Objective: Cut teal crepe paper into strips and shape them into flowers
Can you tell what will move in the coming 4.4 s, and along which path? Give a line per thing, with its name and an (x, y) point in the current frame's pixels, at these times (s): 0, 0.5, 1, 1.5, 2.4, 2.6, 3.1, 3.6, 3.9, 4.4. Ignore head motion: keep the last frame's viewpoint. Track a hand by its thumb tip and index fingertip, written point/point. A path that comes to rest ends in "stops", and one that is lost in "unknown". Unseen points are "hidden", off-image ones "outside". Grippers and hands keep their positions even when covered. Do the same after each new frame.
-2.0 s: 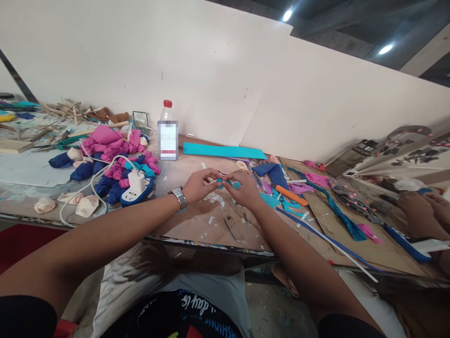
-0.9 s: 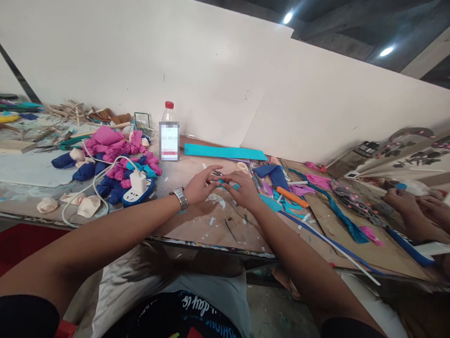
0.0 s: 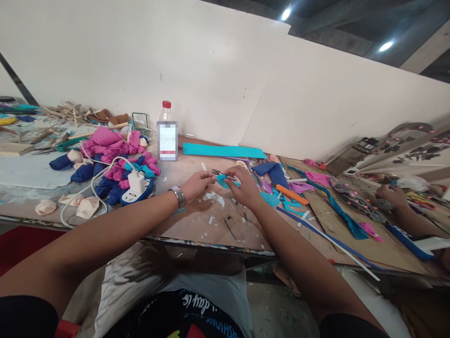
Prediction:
left hand: (219, 178)/(215, 182) (222, 180)/(216, 184) (221, 183)/(219, 174) (220, 181)/(219, 173) (223, 182)/(222, 179) (221, 179)/(221, 177) (222, 181)/(221, 177) (221, 181)/(221, 173) (221, 182)/(223, 168) (220, 182)/(216, 168)

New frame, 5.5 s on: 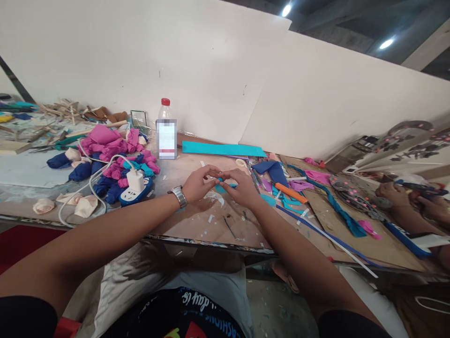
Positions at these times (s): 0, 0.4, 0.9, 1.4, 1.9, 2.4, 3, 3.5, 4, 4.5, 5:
left hand: (219, 181)/(221, 173) (218, 176)/(218, 169) (222, 180)/(221, 176) (222, 178)/(219, 175) (222, 177)/(219, 175) (223, 177)/(216, 183) (223, 177)/(214, 185) (221, 180)/(219, 175) (221, 179)/(220, 173) (223, 179)/(223, 177) (221, 177)/(220, 173)
right hand: (220, 183)/(218, 177) (221, 181)/(222, 177) (223, 180)/(223, 180) (221, 181)/(224, 181) (221, 181)/(218, 176) (227, 174)/(226, 170) (226, 173)/(226, 170) (220, 181)/(220, 177) stops

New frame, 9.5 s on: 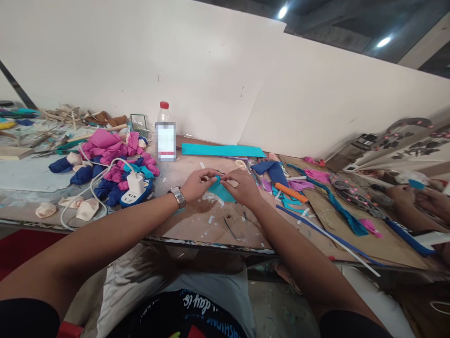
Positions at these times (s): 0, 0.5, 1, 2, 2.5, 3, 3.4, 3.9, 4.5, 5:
small teal crepe paper piece: (220, 188) (219, 187) (219, 187) (222, 177) (224, 176) (221, 188) stops
left hand: (219, 177)/(221, 176) (220, 178)/(221, 176) (220, 178)/(219, 164) (216, 171)/(212, 167) (217, 173)/(214, 169) (221, 181)/(220, 171) (219, 177)/(217, 170) (220, 178)/(220, 175) (222, 179)/(219, 174) (222, 179)/(223, 176)
right hand: (221, 181)/(221, 181) (221, 180)/(221, 180) (221, 180)/(218, 173) (230, 173)/(228, 167) (233, 170)/(230, 165) (222, 181)/(215, 175) (221, 180)/(221, 176) (222, 180)/(223, 180) stops

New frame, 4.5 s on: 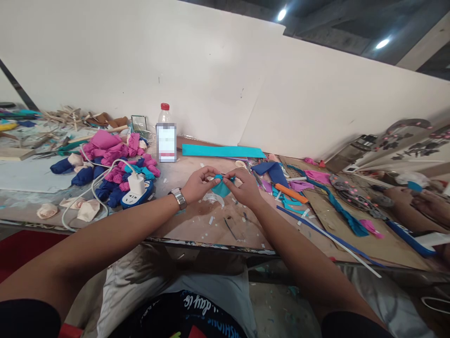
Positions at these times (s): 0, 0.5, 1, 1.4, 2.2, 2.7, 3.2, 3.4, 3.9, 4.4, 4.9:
small teal crepe paper piece: (220, 186) (220, 188) (219, 188) (219, 189) (218, 187) (222, 175) (223, 175) (222, 181) (219, 188) stops
left hand: (223, 180)/(219, 175) (223, 180)/(223, 177) (221, 178)/(221, 173) (222, 180)/(223, 175) (221, 178)/(222, 171) (214, 170)/(211, 178) (213, 171)/(210, 176) (218, 177)/(215, 172) (220, 183)/(219, 177) (220, 178)/(220, 177) (221, 180)/(218, 172)
right hand: (224, 179)/(225, 180) (222, 179)/(224, 180) (221, 180)/(224, 181) (222, 181)/(224, 182) (222, 183)/(217, 178) (231, 175)/(228, 168) (233, 173)/(229, 166) (227, 178)/(221, 171) (220, 183)/(215, 178) (222, 181)/(221, 178) (220, 183)/(218, 175)

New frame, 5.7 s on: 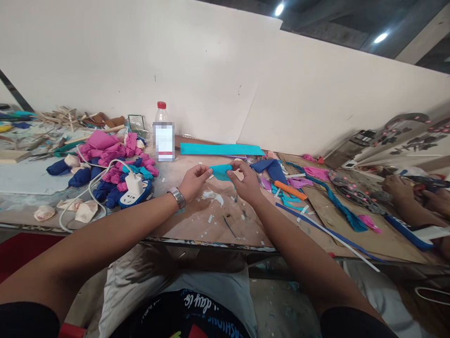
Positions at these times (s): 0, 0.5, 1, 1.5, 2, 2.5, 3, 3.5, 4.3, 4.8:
small teal crepe paper piece: (221, 172) (221, 171) (222, 170) (222, 172) (219, 175) (216, 182) stops
left hand: (216, 169)/(211, 174) (213, 169)/(208, 173) (216, 171)/(211, 176) (222, 178)/(212, 181) (215, 176)/(211, 169) (220, 179)/(219, 172) (218, 175)/(218, 173) (221, 180)/(220, 174) (219, 175)/(218, 173) (220, 176)/(222, 179)
right hand: (229, 171)/(229, 168) (229, 171)/(229, 168) (229, 170)/(230, 168) (230, 169)/(229, 168) (222, 176)/(223, 172) (218, 182)/(215, 176) (219, 180)/(221, 179) (220, 180)/(223, 180) (219, 178)/(220, 178) (219, 180)/(221, 173)

